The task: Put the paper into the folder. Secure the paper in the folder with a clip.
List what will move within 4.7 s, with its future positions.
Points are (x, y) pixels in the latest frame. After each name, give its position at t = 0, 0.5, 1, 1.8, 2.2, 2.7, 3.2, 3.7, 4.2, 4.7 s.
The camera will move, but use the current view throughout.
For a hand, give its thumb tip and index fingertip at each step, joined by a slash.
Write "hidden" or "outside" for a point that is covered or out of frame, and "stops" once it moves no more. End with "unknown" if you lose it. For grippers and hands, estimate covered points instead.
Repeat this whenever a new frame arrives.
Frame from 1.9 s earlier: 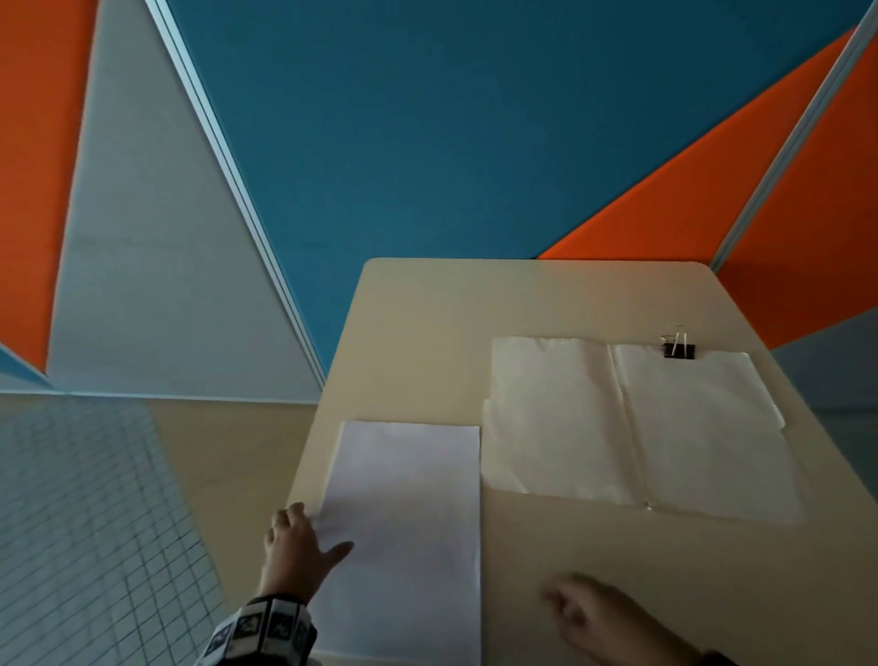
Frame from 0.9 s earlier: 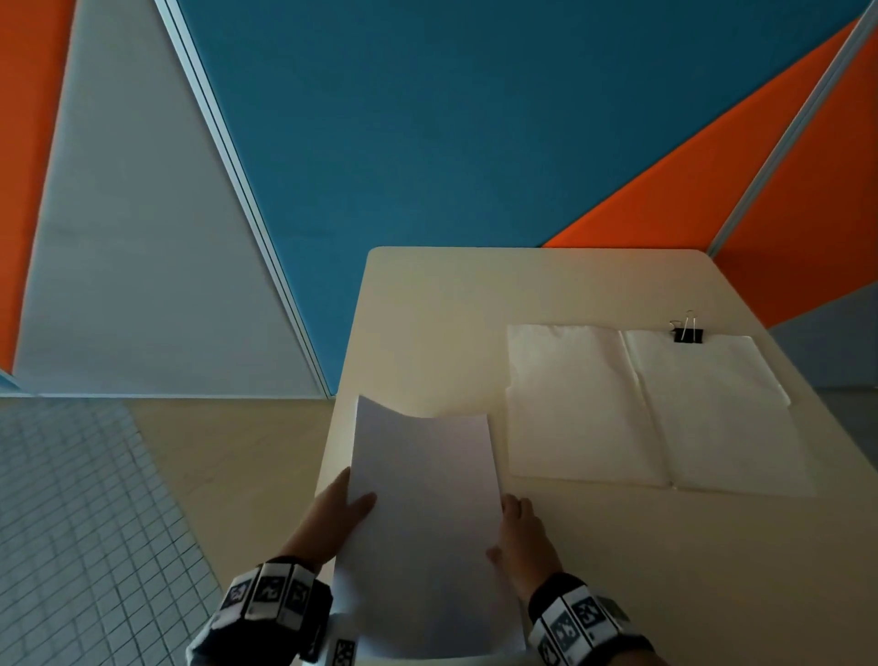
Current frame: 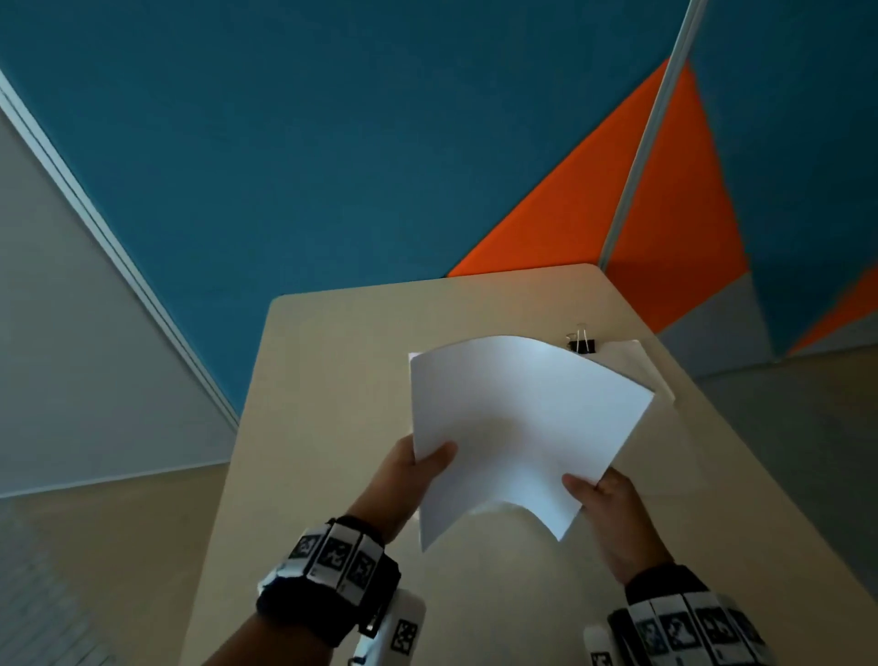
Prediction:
stack of white paper: (514, 426) (640, 383) (623, 395) (605, 426) (604, 424) (604, 422) (598, 425) (599, 421) stops
left hand: (459, 444)/(473, 432) (611, 395)/(613, 383) (596, 370)/(587, 376) (555, 399)/(558, 403) (546, 399)/(547, 406) (552, 397)/(549, 403) (583, 330)/(569, 323) (591, 323)/(582, 330) (584, 323)/(583, 337) (579, 322)/(579, 332)
right hand: (565, 474)/(552, 453) (691, 419)/(680, 406) (674, 370)/(673, 350) (650, 395)/(650, 393) (661, 398)/(653, 387) (661, 395)/(656, 381) (659, 397)/(658, 395) (659, 397)/(666, 393) (660, 403)/(665, 398) (659, 404)/(673, 399)

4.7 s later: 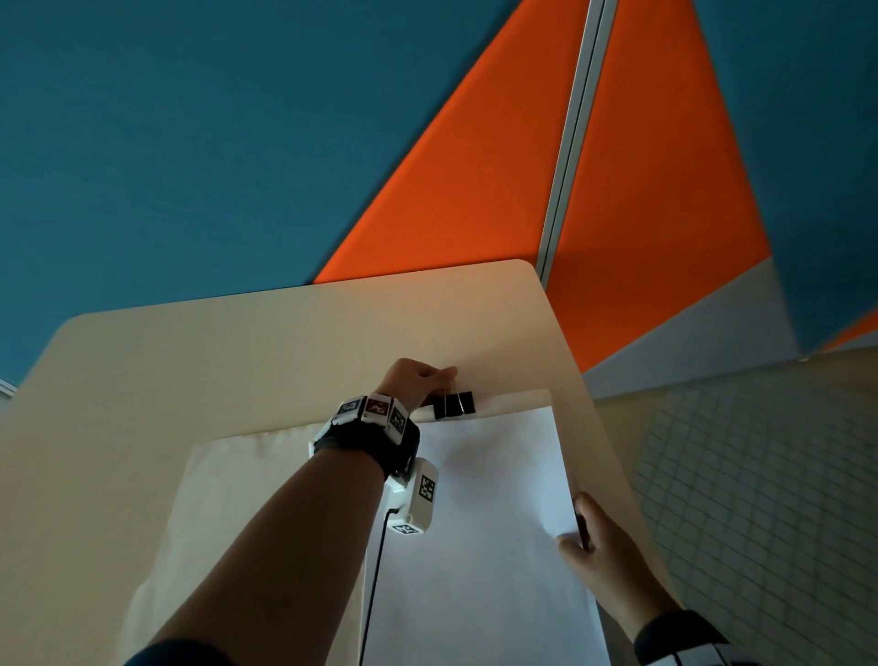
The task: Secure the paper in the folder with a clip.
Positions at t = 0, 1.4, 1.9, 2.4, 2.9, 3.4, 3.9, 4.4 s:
left hand: (461, 373)/(459, 390) (458, 374)/(456, 388) (460, 376)/(458, 390) (467, 379)/(461, 395) (448, 396)/(445, 394) (464, 425)/(455, 413) (459, 449)/(446, 378) (467, 464)/(457, 384)
right hand: (559, 531)/(575, 535) (553, 507)/(554, 492) (550, 508)/(560, 485) (546, 509)/(556, 488) (545, 514)/(568, 484) (546, 513)/(581, 463) (546, 516)/(568, 468) (552, 502)/(563, 490)

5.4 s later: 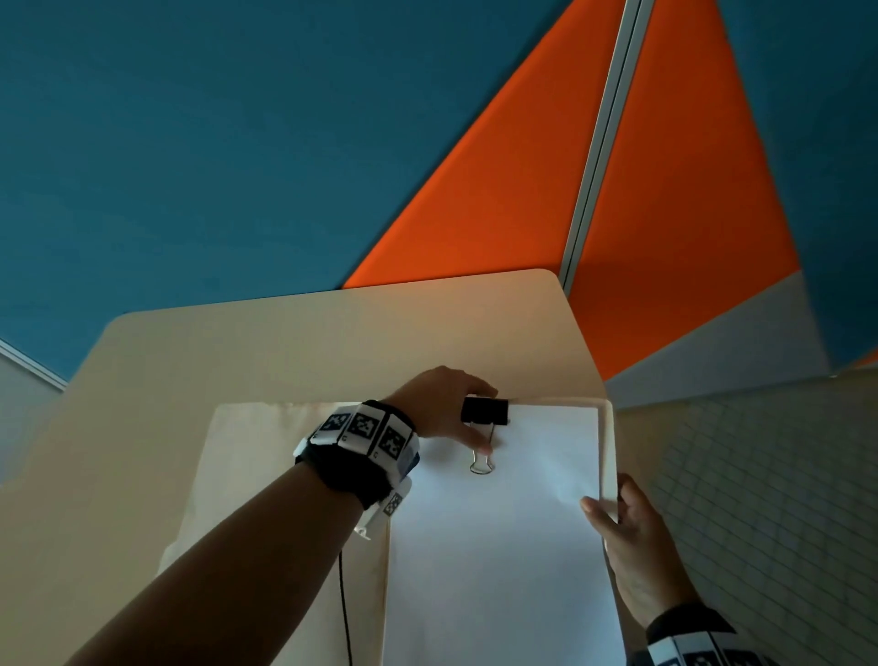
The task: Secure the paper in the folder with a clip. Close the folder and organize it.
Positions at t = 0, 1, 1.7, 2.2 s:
stack of white paper: (502, 536) (497, 531) (501, 551) outside
cream manila folder: (261, 460) (369, 529) (373, 562) (491, 554)
left hand: (492, 447)/(497, 395) (372, 413)/(347, 359) (185, 656)/(188, 566) outside
right hand: (577, 500)/(580, 492) (568, 498)/(575, 480) (564, 500)/(570, 474) (571, 483)/(559, 488)

